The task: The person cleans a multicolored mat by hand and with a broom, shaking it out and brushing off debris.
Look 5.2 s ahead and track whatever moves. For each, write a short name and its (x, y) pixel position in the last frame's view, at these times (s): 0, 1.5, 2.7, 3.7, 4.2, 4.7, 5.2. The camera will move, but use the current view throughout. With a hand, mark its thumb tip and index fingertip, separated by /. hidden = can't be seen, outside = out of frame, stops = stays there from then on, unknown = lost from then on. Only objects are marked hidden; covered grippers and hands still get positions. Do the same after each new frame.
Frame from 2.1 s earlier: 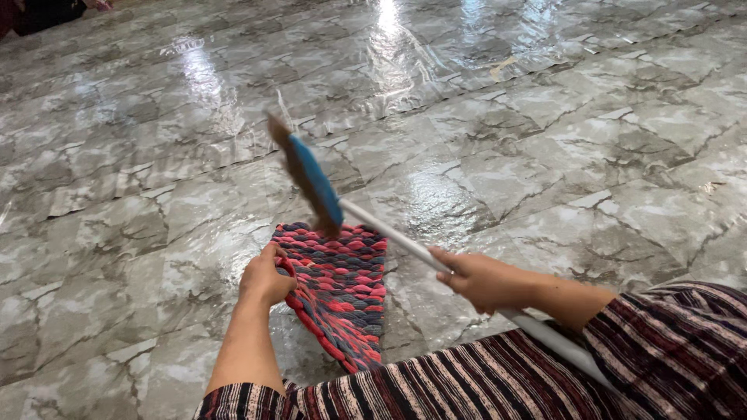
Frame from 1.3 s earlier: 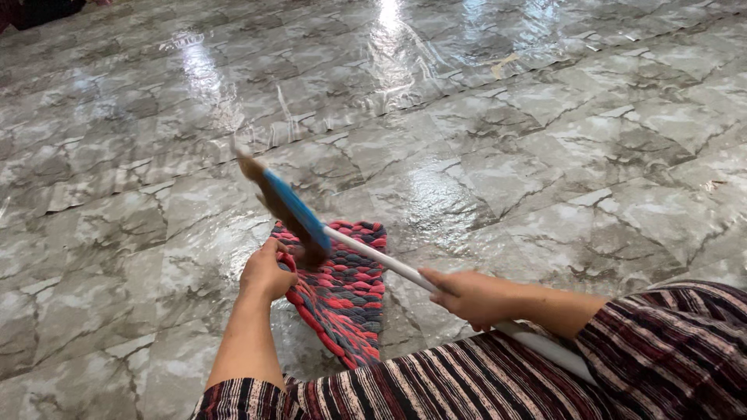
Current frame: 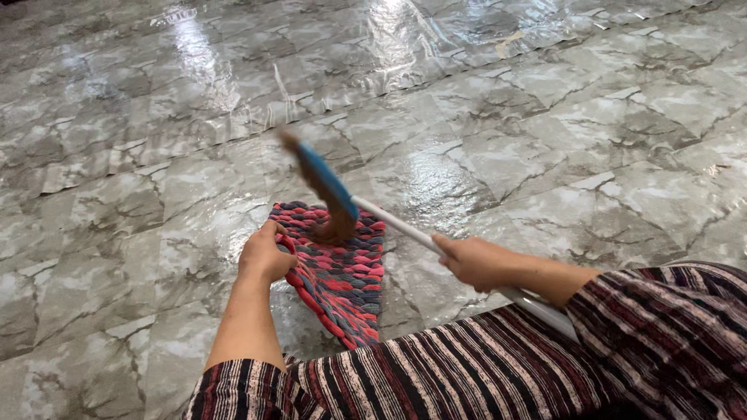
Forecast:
broom with blue head and white handle: (383, 216) (386, 179) (396, 178) (367, 221) (358, 211) (370, 195) (385, 182)
right hand: (439, 260)/(432, 236) (445, 238)/(440, 208) (448, 233)/(444, 202) (433, 269)/(422, 241) (432, 266)/(422, 235) (436, 254)/(429, 222) (444, 241)/(436, 208)

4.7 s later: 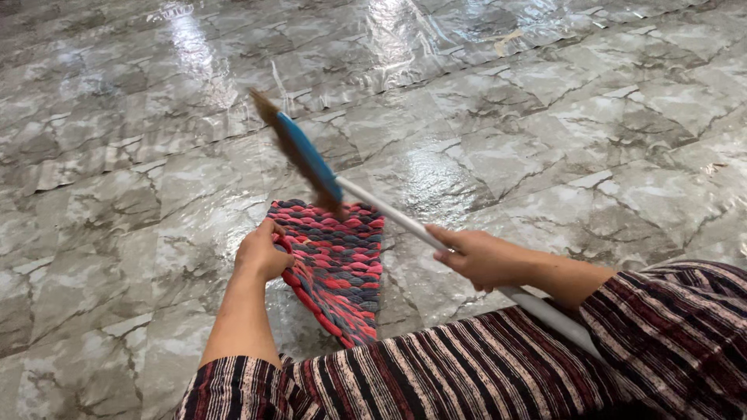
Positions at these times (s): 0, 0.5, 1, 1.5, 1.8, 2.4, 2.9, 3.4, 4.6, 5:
broom with blue head and white handle: (369, 199) (384, 187) (383, 201) (367, 226) (382, 187) (380, 181) (386, 195) (387, 212) (393, 208) (363, 198)
right hand: (436, 259)/(428, 227) (443, 246)/(435, 212) (433, 253)/(428, 223) (430, 275)/(420, 245) (439, 244)/(433, 216) (438, 240)/(432, 209) (440, 251)/(434, 220) (440, 262)/(433, 239) (456, 263)/(445, 231) (435, 253)/(424, 224)

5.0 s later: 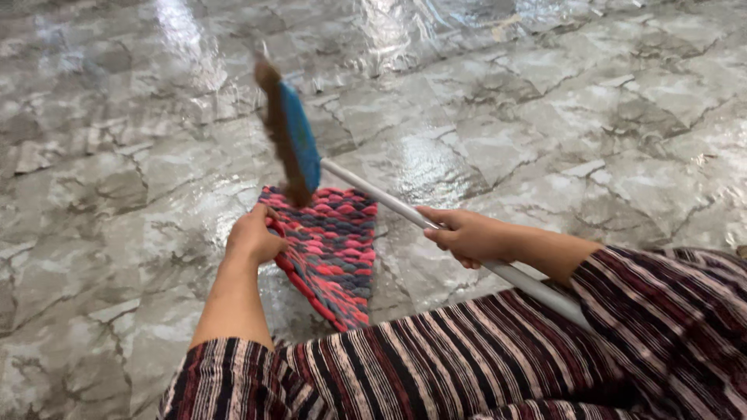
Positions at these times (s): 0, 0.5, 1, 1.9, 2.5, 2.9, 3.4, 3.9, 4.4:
broom with blue head and white handle: (355, 181) (350, 173) (370, 164) (349, 204) (344, 184) (397, 161) (388, 178) (350, 187) (368, 149)
right hand: (427, 236)/(416, 207) (421, 227)/(411, 198) (431, 222)/(425, 191) (423, 255)/(411, 226) (420, 238)/(409, 212) (438, 208)/(436, 187) (436, 224)/(426, 200) (424, 241)/(409, 213) (434, 217)/(423, 181)

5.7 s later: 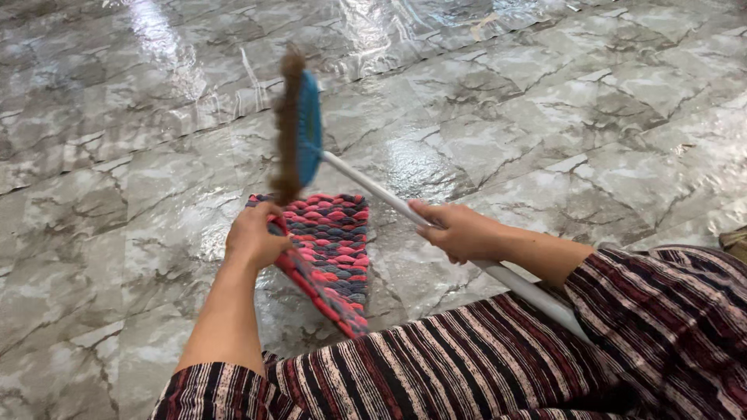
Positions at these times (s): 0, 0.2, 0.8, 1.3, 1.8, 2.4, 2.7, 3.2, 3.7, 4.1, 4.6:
broom with blue head and white handle: (356, 176) (338, 195) (333, 199) (358, 179) (375, 179) (388, 171) (349, 207) (359, 177) (387, 175) (383, 199) (363, 201)
left hand: (291, 246)/(277, 216) (290, 240)/(284, 217) (281, 244)/(269, 217) (286, 241)/(279, 216) (296, 251)/(289, 220) (282, 255)/(271, 226) (292, 245)/(287, 218) (292, 248)/(283, 218) (288, 253)/(280, 224) (289, 253)/(283, 229) (300, 239)/(292, 215)
right hand: (418, 234)/(410, 202) (411, 245)/(398, 215) (412, 256)/(400, 223) (422, 239)/(414, 209) (430, 232)/(420, 200) (436, 222)/(422, 186) (420, 256)/(399, 224) (426, 240)/(412, 206) (439, 230)/(425, 196) (436, 247)/(420, 220) (430, 254)/(414, 221)

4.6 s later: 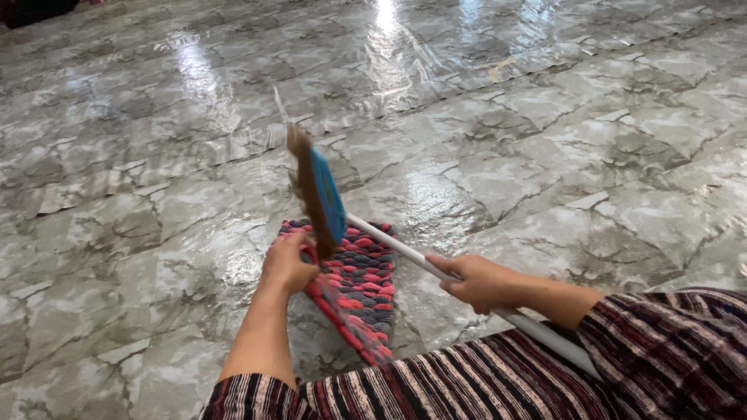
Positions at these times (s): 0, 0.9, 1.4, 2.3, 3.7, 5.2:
broom with blue head and white handle: (378, 234) (405, 208) (400, 225) (377, 219) (367, 242) (379, 239)
left hand: (317, 271)/(310, 247) (312, 284)/(306, 254) (305, 285)/(299, 257) (313, 280)/(308, 251) (314, 278)/(309, 250) (307, 270)/(304, 248)
right hand: (445, 287)/(428, 254) (453, 260)/(438, 226) (448, 270)/(435, 242) (440, 280)/(423, 248) (433, 294)/(413, 257) (437, 283)/(422, 252)

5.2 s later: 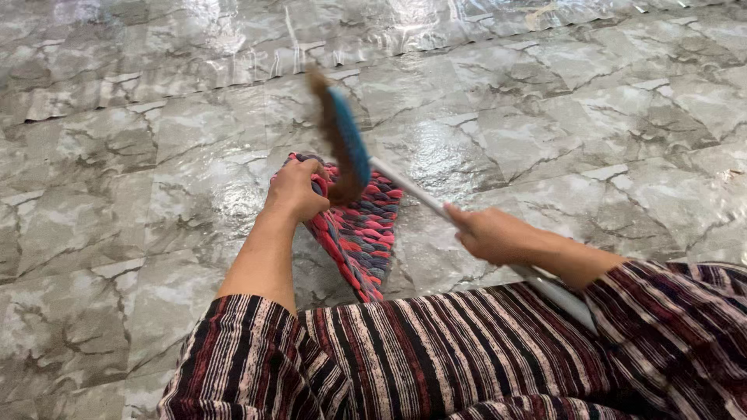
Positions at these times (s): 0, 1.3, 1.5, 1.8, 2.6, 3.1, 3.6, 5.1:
broom with blue head and white handle: (402, 182) (405, 174) (430, 145) (394, 156) (406, 184) (387, 176) (407, 160) (368, 195)
left hand: (322, 205)/(321, 182) (315, 211)/(311, 188) (321, 213)/(320, 190) (318, 214)/(314, 189) (322, 216)/(315, 183) (318, 216)/(317, 183) (318, 214)/(305, 179) (321, 214)/(315, 183)
right hand: (456, 236)/(445, 203) (460, 230)/(443, 191) (479, 205)/(462, 165) (461, 229)/(449, 192) (458, 242)/(442, 204) (454, 252)/(433, 214) (464, 239)/(446, 200) (438, 262)/(422, 216)

